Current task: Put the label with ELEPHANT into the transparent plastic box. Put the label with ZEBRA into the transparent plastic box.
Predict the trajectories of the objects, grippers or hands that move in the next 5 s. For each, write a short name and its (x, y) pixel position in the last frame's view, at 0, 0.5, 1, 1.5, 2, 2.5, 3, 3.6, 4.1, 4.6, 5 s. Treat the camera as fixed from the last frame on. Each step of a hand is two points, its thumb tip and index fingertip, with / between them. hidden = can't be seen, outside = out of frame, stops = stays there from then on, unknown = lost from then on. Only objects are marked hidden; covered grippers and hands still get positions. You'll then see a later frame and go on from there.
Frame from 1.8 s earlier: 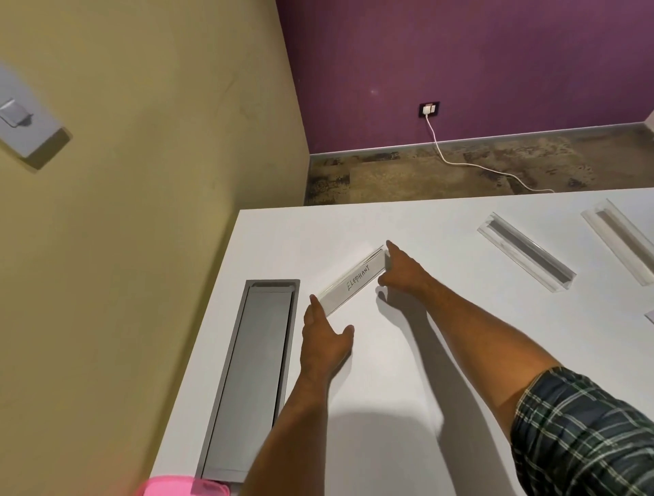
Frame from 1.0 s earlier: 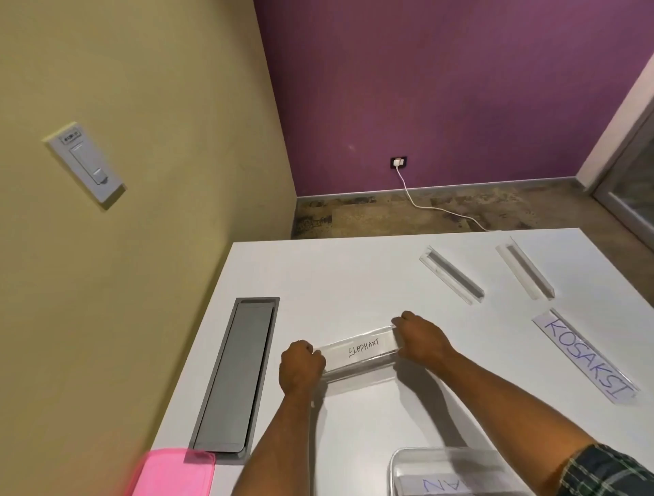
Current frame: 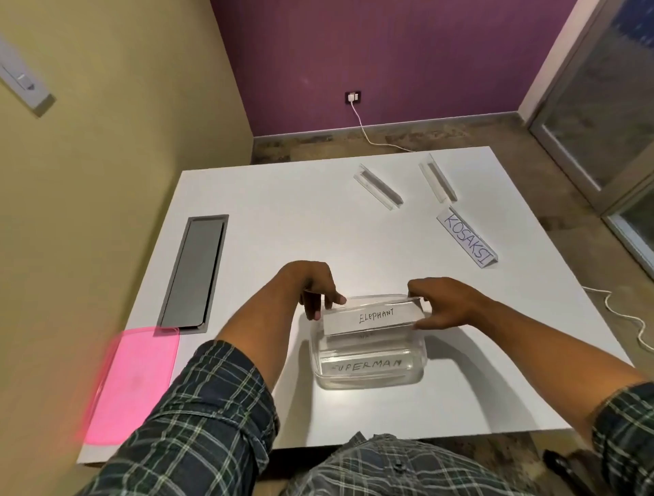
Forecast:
ELEPHANT label in clear holder: (373, 317) (377, 348) (369, 356) (368, 365) stops
ZEBRA / KOSAKSI label in clear holder: (468, 237) (468, 237) (468, 237) (468, 237) (468, 237) (468, 237) (468, 237) (452, 240) (424, 238) (405, 248) (386, 280)
left hand: (344, 303)/(327, 308) (331, 349)/(332, 341) (325, 351)/(330, 342) (328, 354)/(330, 345) (392, 282)/(381, 291) (449, 276)/(442, 272) (478, 278)/(458, 253) (482, 251)/(451, 252) (446, 238)/(437, 248) (392, 246)/(397, 254) (360, 270)/(368, 282)
right hand: (415, 327)/(422, 304) (414, 349)/(415, 325) (413, 356)/(398, 334) (411, 349)/(401, 342) (429, 284)/(425, 283) (498, 264)/(492, 254) (497, 261)/(502, 249) (491, 255)/(488, 257) (457, 264)/(456, 253) (432, 244)/(438, 232) (417, 286)/(415, 256)

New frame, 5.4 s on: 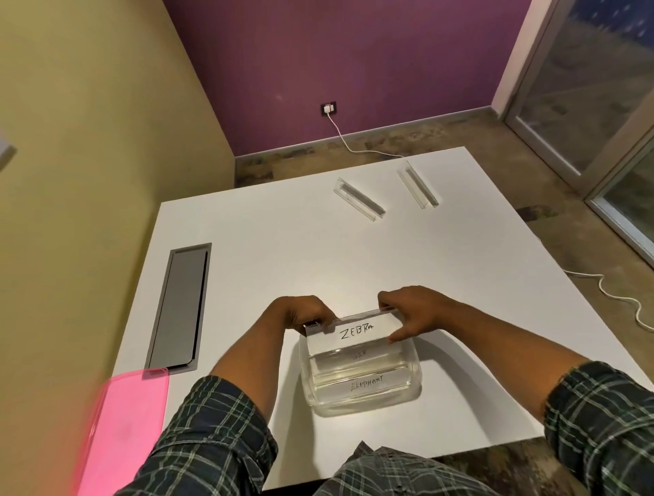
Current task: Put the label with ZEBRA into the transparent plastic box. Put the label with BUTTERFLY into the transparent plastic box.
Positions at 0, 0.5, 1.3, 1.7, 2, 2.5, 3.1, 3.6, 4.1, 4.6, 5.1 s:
ZEBRA / KOSAKSI label in clear holder: (356, 331) (353, 344) (353, 350) (360, 348) stops
BUTTERFLY label in clear holder: (360, 199) (360, 199) (360, 199) (360, 199) (360, 199) (360, 199) (360, 199) (349, 218) (353, 286) (357, 333) (359, 364)
left hand: (325, 330)/(331, 334) (316, 345)/(317, 345) (322, 346)/(320, 339) (352, 286)/(344, 295) (367, 238)/(356, 226) (386, 222)/(371, 209) (380, 226)/(370, 215) (354, 234)/(354, 240) (320, 295)/(330, 297) (313, 333)/(332, 330) (315, 368)/(331, 362)
right hand: (391, 342)/(389, 313) (388, 348)/(379, 323) (389, 336)/(380, 325) (379, 258)/(384, 260) (391, 227)/(394, 219) (391, 217)/(395, 212) (382, 209)/(382, 212) (362, 245)/(363, 242) (371, 276)/(363, 244) (389, 347)/(373, 322) (397, 373)/(377, 347)

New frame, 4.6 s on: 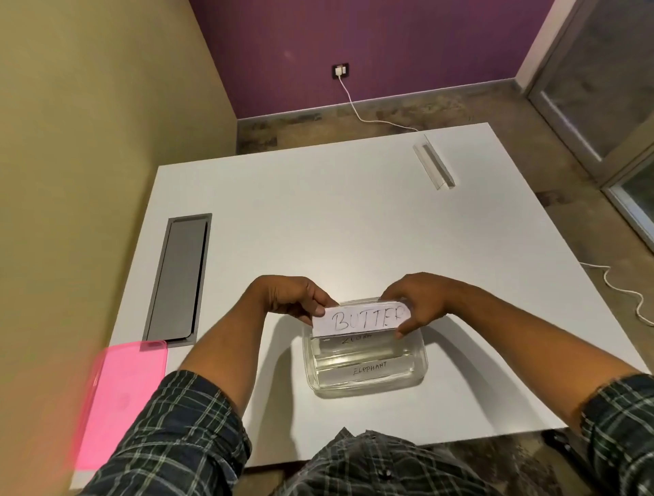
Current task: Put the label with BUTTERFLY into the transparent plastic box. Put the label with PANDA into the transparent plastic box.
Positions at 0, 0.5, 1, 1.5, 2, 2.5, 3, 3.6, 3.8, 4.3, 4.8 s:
BUTTERFLY label in clear holder: (362, 318) (362, 348) (365, 366) stops
PANDA label in clear holder: (434, 164) (434, 164) (434, 164) (434, 164) (434, 164) (434, 164) (434, 164) (419, 166) (411, 177) (391, 208) (368, 283)
left hand: (317, 317)/(337, 314) (317, 353)/(333, 346) (323, 374)/(323, 358) (340, 350)/(336, 344) (419, 233)/(409, 236) (443, 208)/(432, 184) (448, 198)/(433, 174) (437, 175)/(431, 180) (418, 184)/(417, 196) (381, 229)/(381, 231) (334, 286)/(346, 280)
right hand: (396, 337)/(381, 309) (401, 362)/(382, 333) (411, 368)/(404, 349) (405, 358)/(404, 347) (447, 253)/(447, 247) (460, 202)/(467, 192) (452, 187)/(462, 177) (447, 183)/(447, 179) (438, 206)/(436, 193) (403, 241)/(402, 228) (403, 283)/(391, 244)

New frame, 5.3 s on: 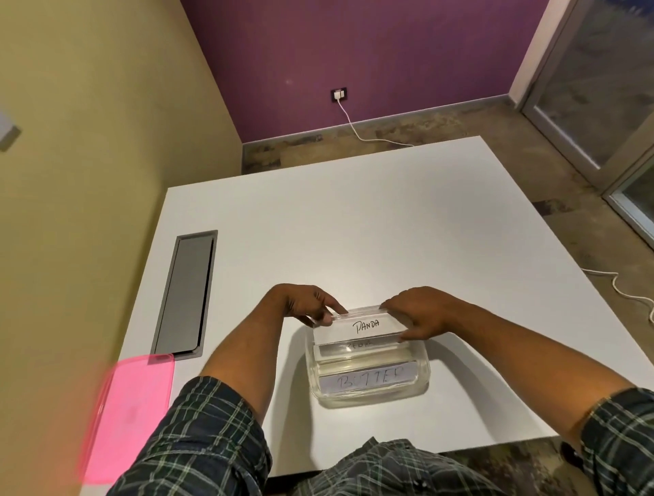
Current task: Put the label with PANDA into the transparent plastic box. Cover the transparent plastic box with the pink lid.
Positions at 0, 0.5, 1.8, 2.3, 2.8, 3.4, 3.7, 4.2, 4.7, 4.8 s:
PANDA label in clear holder: (361, 326) (359, 339) (359, 344) (353, 346) stops
pink plastic lid: (129, 416) (129, 416) (129, 416) (129, 416) (129, 416) (129, 416) (130, 415) (124, 418) (133, 356) (137, 346)
left hand: (319, 321)/(341, 317) (321, 343)/(328, 330) (331, 332)/(323, 328) (249, 331)/(244, 322) (167, 394)/(134, 381) (156, 408)/(99, 413) (159, 409)/(108, 413) (155, 414)/(97, 414) (60, 341)/(47, 354) (63, 320)/(75, 346)
right hand: (398, 337)/(383, 307) (395, 344)/(385, 318) (377, 337)/(385, 325) (298, 303)/(296, 289) (215, 334)/(203, 309) (165, 374)/(168, 368) (169, 363)/(171, 357) (154, 376)/(159, 361) (169, 328)/(161, 319) (176, 318)/(166, 309)

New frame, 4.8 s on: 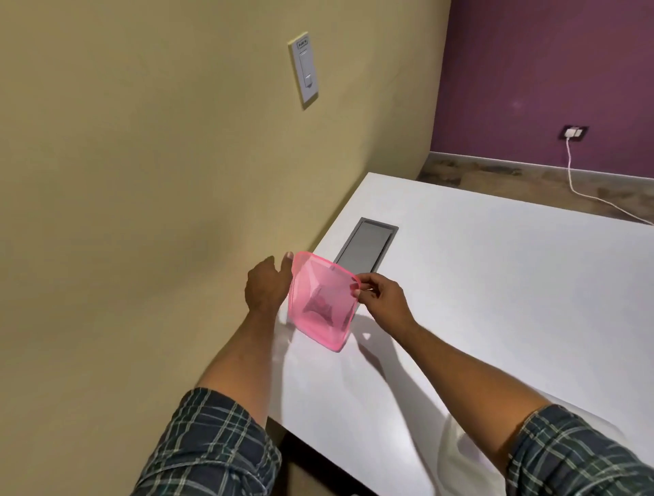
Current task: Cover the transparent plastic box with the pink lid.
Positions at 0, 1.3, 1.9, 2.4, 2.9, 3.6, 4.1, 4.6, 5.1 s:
pink plastic lid: (323, 301) (460, 320) (489, 356) (549, 373) (539, 433) (542, 440) stops
left hand: (290, 253)/(285, 275) (492, 315)/(437, 324) (502, 368)/(464, 317) (537, 413)/(523, 327) (511, 485)/(556, 390) (518, 492)/(560, 396) outside/(553, 400) outside/(553, 402) outside/(554, 398)
right hand: (361, 295)/(357, 283) (478, 339)/(469, 339) (484, 377)/(476, 377) (541, 402)/(544, 404) (636, 430)/(641, 440) (621, 424)/(620, 436) (626, 429)/(623, 432) (629, 436)/(614, 419) (608, 415)/(612, 422)

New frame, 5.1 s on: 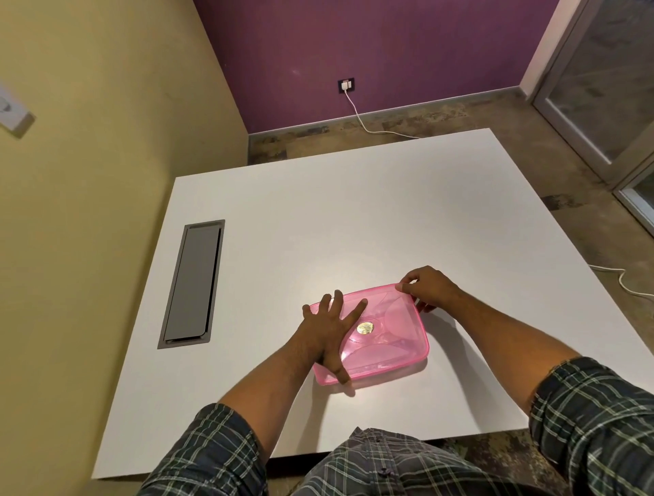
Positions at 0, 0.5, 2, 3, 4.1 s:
left hand: (357, 393)/(363, 298) (352, 391)/(362, 296) (320, 304)/(303, 309) (308, 309)/(302, 317) (343, 376)/(327, 291)
right hand: (398, 288)/(403, 292) (392, 283)/(409, 297) (395, 279)/(405, 290) (394, 281)/(397, 287) (421, 363)/(390, 278)

